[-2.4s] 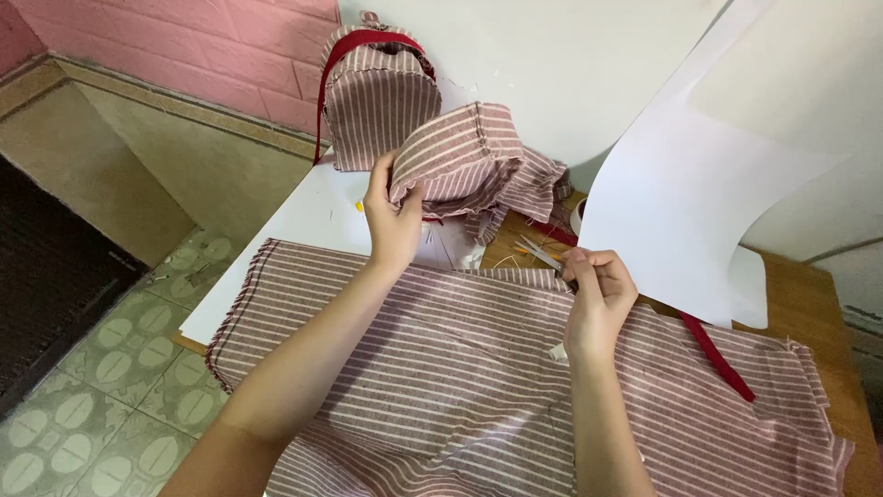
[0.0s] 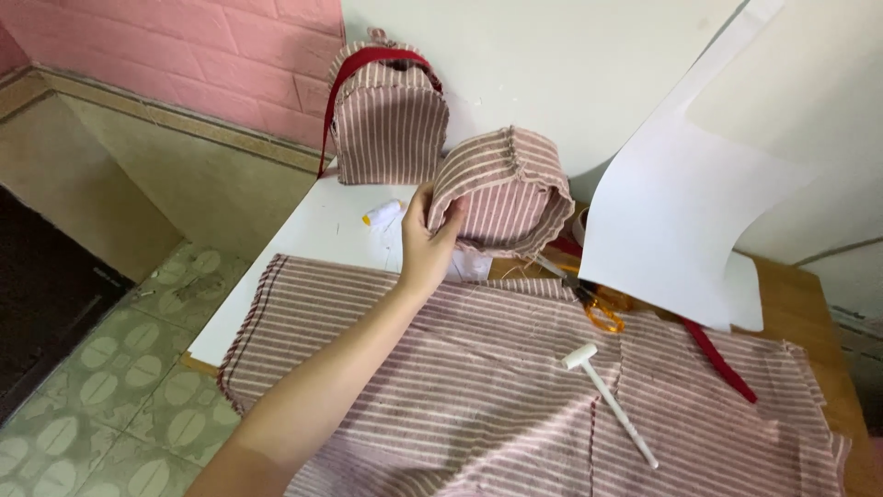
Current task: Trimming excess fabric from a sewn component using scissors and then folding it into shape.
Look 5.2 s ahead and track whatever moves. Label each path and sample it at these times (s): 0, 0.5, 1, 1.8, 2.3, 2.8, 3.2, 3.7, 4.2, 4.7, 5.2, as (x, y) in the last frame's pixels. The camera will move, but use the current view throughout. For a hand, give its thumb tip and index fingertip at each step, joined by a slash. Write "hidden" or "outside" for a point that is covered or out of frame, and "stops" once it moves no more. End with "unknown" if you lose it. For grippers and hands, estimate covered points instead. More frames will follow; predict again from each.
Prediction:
striped sewn fabric pouch piece: (502, 193) (514, 206) (506, 202) (498, 195) (492, 186) (515, 209) (477, 178) (477, 180) (467, 169) (489, 182) (471, 171)
sewing needle with thread: hidden hidden hidden (643, 254) hidden hidden hidden (616, 241) (550, 249) (528, 258) (544, 258)
left hand: (466, 205)/(453, 185) (476, 214)/(468, 194) (474, 208)/(463, 190) (464, 203)/(449, 186) (451, 201)/(435, 184) (482, 212)/(471, 192) (446, 194)/(431, 177) (442, 189)/(426, 173) (433, 183)/(414, 167) (451, 192)/(432, 175) (437, 185)/(419, 170)

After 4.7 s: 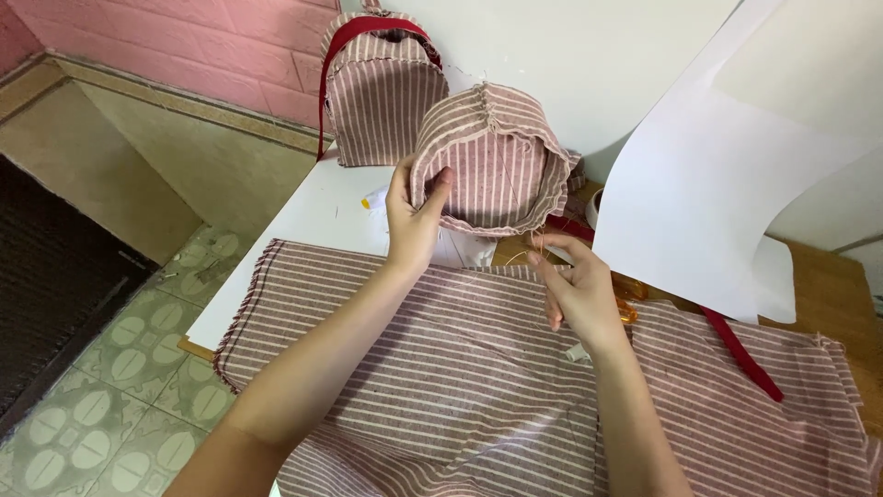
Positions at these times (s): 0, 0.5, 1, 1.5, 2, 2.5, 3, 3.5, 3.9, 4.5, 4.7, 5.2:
striped sewn fabric pouch piece: (490, 160) (470, 149) (463, 143) (508, 180) (541, 238) (540, 241) (514, 201) (485, 170) (499, 179) (536, 217) (544, 219) (538, 212)
sewing needle with thread: (533, 243) (549, 243) (574, 234) (563, 232) (583, 226) (604, 219) (627, 211) (603, 221) (595, 219) (581, 229) stops
left hand: (448, 172)/(428, 154) (433, 165)/(414, 149) (427, 161)/(406, 146) (472, 188)/(456, 166) (516, 239)/(508, 208) (514, 241)/(509, 211) (479, 202)/(468, 181) (454, 175)/(433, 156) (464, 184)/(446, 165) (505, 226)/(495, 196) (506, 242)/(501, 205) (499, 234)/(490, 196)
right hand: (537, 256)/(536, 244) (554, 248)/(546, 250) (584, 237)/(575, 235) (564, 241)/(570, 228) (576, 233)/(584, 230) (573, 234)/(580, 239) (629, 230)/(631, 233) (602, 227)/(609, 224) (597, 227)/(599, 223) (579, 231)/(590, 235) (579, 234)/(585, 242) (580, 235)/(581, 238)

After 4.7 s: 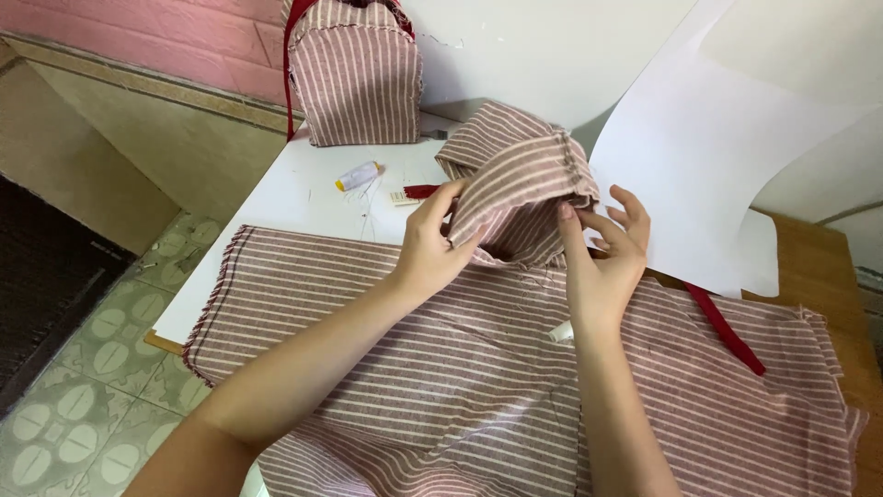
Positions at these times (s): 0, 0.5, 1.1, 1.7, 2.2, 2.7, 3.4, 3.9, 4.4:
striped sewn fabric pouch piece: (524, 197) (518, 190) (519, 192) (520, 193) (517, 192) (509, 186) (497, 172) (478, 153) (474, 149)
sewing needle with thread: (563, 209) (563, 211) (563, 203) (564, 200) (553, 210) (552, 212) (594, 236) (614, 213) (607, 206)
left hand: (486, 223)/(480, 183) (478, 215)/(467, 174) (477, 217)/(466, 177) (479, 218)/(469, 178) (475, 213)/(467, 177) (478, 194)/(463, 169) (462, 183)/(445, 163) (439, 165)/(419, 148) (437, 162)/(416, 145)
right hand: (561, 213)/(567, 221) (562, 214)/(563, 216) (567, 211)/(567, 210) (567, 209)/(566, 205) (556, 217)/(557, 216) (558, 221)/(559, 220) (604, 240)/(603, 242) (621, 218)/(617, 219) (609, 210)/(596, 222)

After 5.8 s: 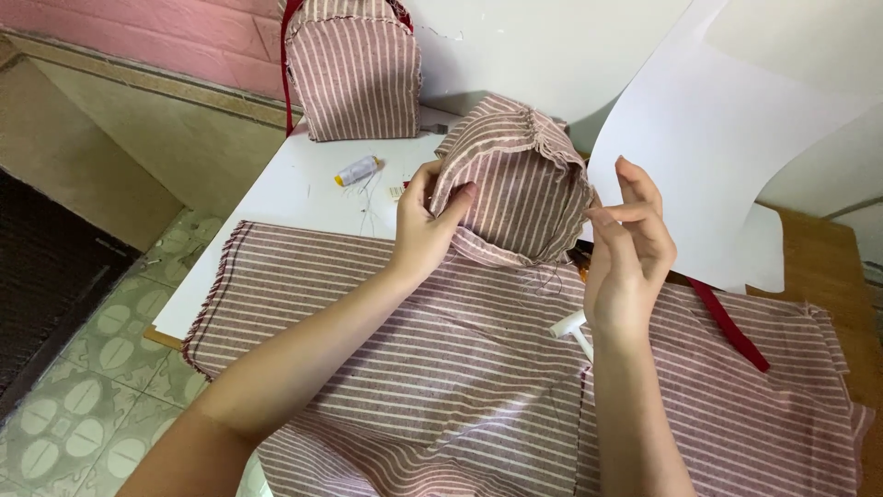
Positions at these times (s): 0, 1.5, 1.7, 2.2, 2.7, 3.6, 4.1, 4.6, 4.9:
striped sewn fabric pouch piece: (512, 188) (437, 144) (422, 137) (407, 122) (422, 127) (434, 132) (426, 126) (424, 131) (440, 143)
orange-handled scissors: (581, 261) (581, 261) (581, 261) (581, 261) (563, 250) (542, 272) (604, 235) (516, 210) (503, 221)
left hand: (474, 191)/(460, 169) (410, 147)/(382, 127) (395, 142)/(363, 120) (380, 134)/(340, 121) (384, 141)/(352, 119) (391, 154)/(369, 123) (389, 139)/(374, 123) (386, 132)/(341, 130) (400, 139)/(380, 123)
right hand: (599, 213)/(595, 220) (678, 251)/(673, 266) (657, 270)/(660, 283) (612, 230)/(594, 236) (600, 276)/(593, 256) (570, 295)/(576, 278) (626, 263)/(630, 224) (570, 248)/(568, 196) (556, 257)/(551, 206)

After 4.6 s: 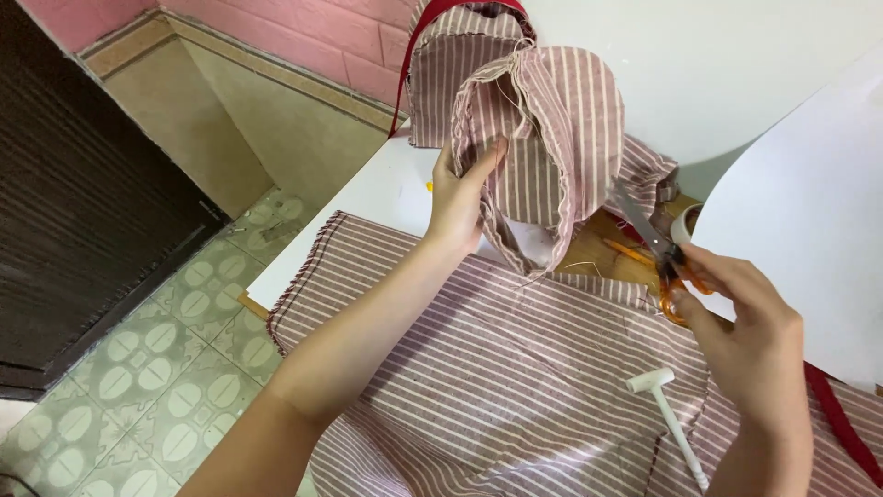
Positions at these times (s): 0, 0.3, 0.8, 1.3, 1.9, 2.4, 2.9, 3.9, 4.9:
striped sewn fabric pouch piece: (535, 152) (551, 165) (562, 169) (563, 171) (561, 170) (565, 173) (566, 175) (559, 172) (590, 214)
orange-handled scissors: (662, 254) (648, 262) (641, 267) (642, 262) (638, 260) (638, 260) (639, 261) (666, 254) (721, 277)
left hand: (503, 148)/(449, 139) (516, 157)/(490, 137) (522, 164)/(483, 143) (522, 162)/(484, 146) (518, 164)/(503, 149) (519, 165)/(492, 152) (522, 170)/(494, 153) (519, 167)/(502, 147) (566, 200)/(554, 172)
right hand: (678, 298)/(687, 243) (661, 305)/(667, 251) (660, 303)/(657, 252) (654, 300)/(662, 253) (651, 299)/(660, 250) (655, 298)/(663, 252) (654, 297)/(660, 252) (671, 290)/(699, 239) (621, 263)/(696, 250)

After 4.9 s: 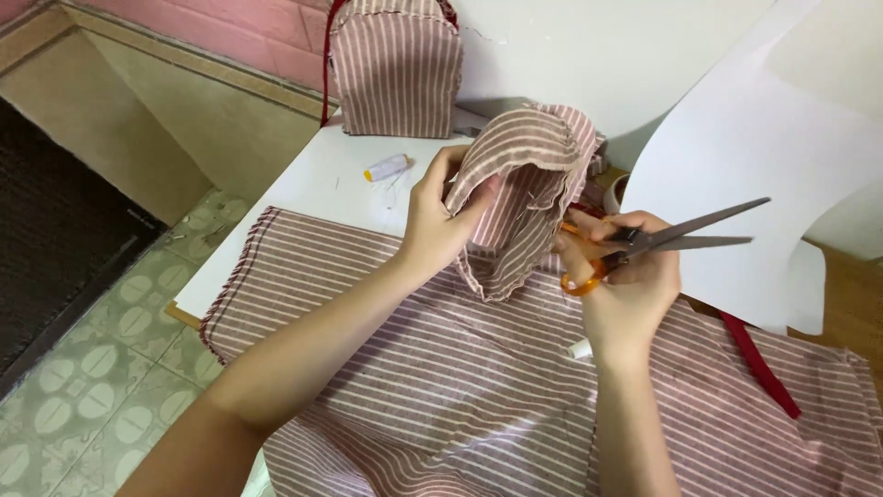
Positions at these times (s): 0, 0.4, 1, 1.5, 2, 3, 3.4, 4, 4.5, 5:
striped sewn fabric pouch piece: (521, 193) (519, 189) (477, 150) (481, 156) (511, 181) (489, 156) (466, 143) (428, 105) (424, 110) (464, 133)
orange-handled scissors: (637, 244) (649, 244) (727, 251) (636, 228) (624, 245) (699, 250) (666, 242) (521, 286) (538, 285) (548, 255)
left hand: (498, 181)/(484, 154) (491, 177)/(477, 151) (457, 147)/(435, 119) (459, 149)/(439, 125) (487, 170)/(467, 145) (458, 152)/(433, 122) (438, 141)/(385, 135) (408, 124)/(374, 103) (401, 122)/(366, 101) (437, 133)/(398, 98)
right hand: (552, 239)/(619, 220) (584, 229)/(641, 224) (672, 227)/(723, 231) (587, 235)/(630, 210) (555, 232)/(606, 223) (627, 215)/(687, 231) (613, 225)/(656, 223) (521, 310)/(482, 269) (533, 310)/(509, 256) (580, 260)/(594, 224)

